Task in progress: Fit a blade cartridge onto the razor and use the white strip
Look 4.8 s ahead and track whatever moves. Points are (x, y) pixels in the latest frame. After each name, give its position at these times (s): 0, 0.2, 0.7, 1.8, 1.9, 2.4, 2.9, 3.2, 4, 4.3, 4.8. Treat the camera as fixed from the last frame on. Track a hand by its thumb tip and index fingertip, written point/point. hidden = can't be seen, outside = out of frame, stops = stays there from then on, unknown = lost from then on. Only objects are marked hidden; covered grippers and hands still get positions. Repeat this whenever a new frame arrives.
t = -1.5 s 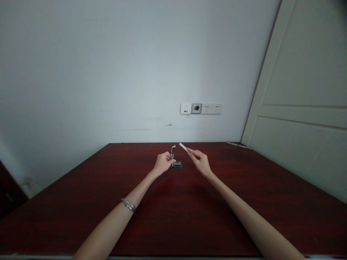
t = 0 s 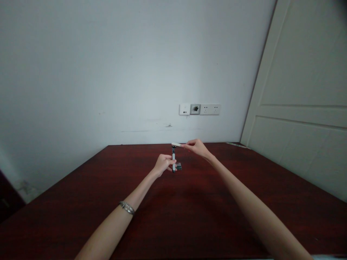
white strip-like toothbrush: (185, 146) (187, 148) (187, 148) (188, 149) (189, 148) (194, 150) (185, 155) (183, 160) (181, 163) (179, 167) (182, 162)
right hand: (183, 146)/(186, 150) (185, 147)/(187, 151) (184, 148)/(187, 152) (186, 148)/(189, 153) (186, 147)/(188, 152) (192, 148)/(194, 154) (184, 154)/(182, 159) (182, 160)/(180, 165) (181, 161)/(179, 167) (179, 163)/(177, 169) (182, 161)/(178, 165)

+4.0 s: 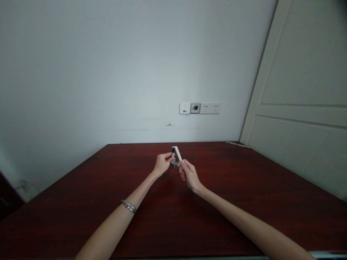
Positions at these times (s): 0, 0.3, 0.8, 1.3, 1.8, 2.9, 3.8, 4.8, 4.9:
white strip-like toothbrush: (182, 162) (179, 166) (183, 161) (197, 157) (193, 167) (192, 173) stops
right hand: (181, 161)/(179, 167) (179, 162)/(177, 169) (182, 160)/(178, 165) (193, 153)/(191, 150) (191, 165)/(190, 168) (186, 163)/(186, 165) (179, 165)/(179, 166) stops

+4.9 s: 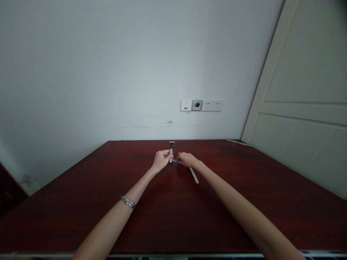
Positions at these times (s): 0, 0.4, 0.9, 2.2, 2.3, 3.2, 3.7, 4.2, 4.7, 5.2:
razor handle, silver and black: (171, 152) (171, 152) (171, 152) (169, 151) (169, 150) (172, 151) (177, 159) (176, 161) stops
razor blade cartridge: hidden (177, 162) (177, 161) (176, 155) (176, 155) (179, 148) (178, 147) (177, 148) stops
left hand: (174, 156)/(174, 154) (174, 155)/(174, 154) (173, 156)/(173, 155) (172, 153)/(172, 152) (172, 153)/(172, 151) (176, 155)/(174, 153) (182, 165)/(177, 163) (182, 168)/(175, 167) (182, 168)/(175, 166) (180, 167)/(175, 166)
right hand: (179, 161)/(178, 162) (177, 161)/(178, 162) (178, 159)/(178, 161) (178, 154)/(178, 156) (178, 153)/(178, 154) (182, 150)/(179, 147) (182, 150)/(178, 147) (181, 150)/(177, 148) stops

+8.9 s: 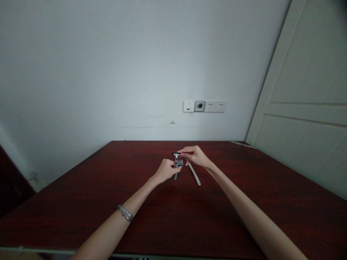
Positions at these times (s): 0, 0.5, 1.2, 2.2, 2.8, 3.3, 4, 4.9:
razor handle, silver and black: (176, 166) (175, 163) (175, 154) (174, 165) (173, 167) stops
razor blade cartridge: (176, 153) (175, 149) (173, 140) (172, 157) (171, 159) stops
razor blade cartridge: hidden hidden (166, 165) (166, 165) (165, 164) (165, 164) (170, 156) (176, 152)
left hand: (180, 167)/(177, 173) (181, 165)/(178, 169) (179, 150)/(180, 149) (164, 160)/(164, 161) unknown
right hand: (181, 155)/(177, 153) (185, 151)/(181, 145) (177, 161)/(179, 165) (171, 173)/(175, 172) (171, 173)/(174, 172) (183, 158)/(187, 165) (181, 156)/(179, 153) (180, 155)/(178, 153)

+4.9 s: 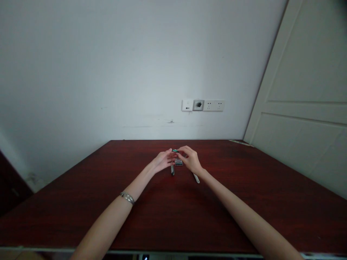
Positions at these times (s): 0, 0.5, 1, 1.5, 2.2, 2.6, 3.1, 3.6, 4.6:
razor handle, silver and black: (172, 168) (172, 168) (172, 168) (172, 168) (172, 168) (172, 168) (172, 168) (171, 166) (201, 155)
razor blade cartridge: (169, 158) (169, 158) (169, 158) (169, 158) (169, 158) (169, 158) (169, 158) (169, 158) (197, 147)
razor blade cartridge: (175, 151) (178, 156) (178, 161) stops
left hand: (172, 149)/(176, 154) (160, 147)/(163, 150) (159, 148)/(161, 151) (159, 148)/(161, 151) (160, 148)/(161, 152) (160, 149)/(162, 152) (161, 149)/(163, 153) (159, 145)/(160, 149) (166, 154)/(166, 155)
right hand: (179, 154)/(177, 152) (181, 158)/(180, 160) (180, 161)/(179, 162) (180, 162)/(178, 163) (178, 159)/(178, 159) (177, 168)/(177, 155) (178, 161)/(178, 155) (168, 165)/(173, 166) (201, 159)/(204, 161)

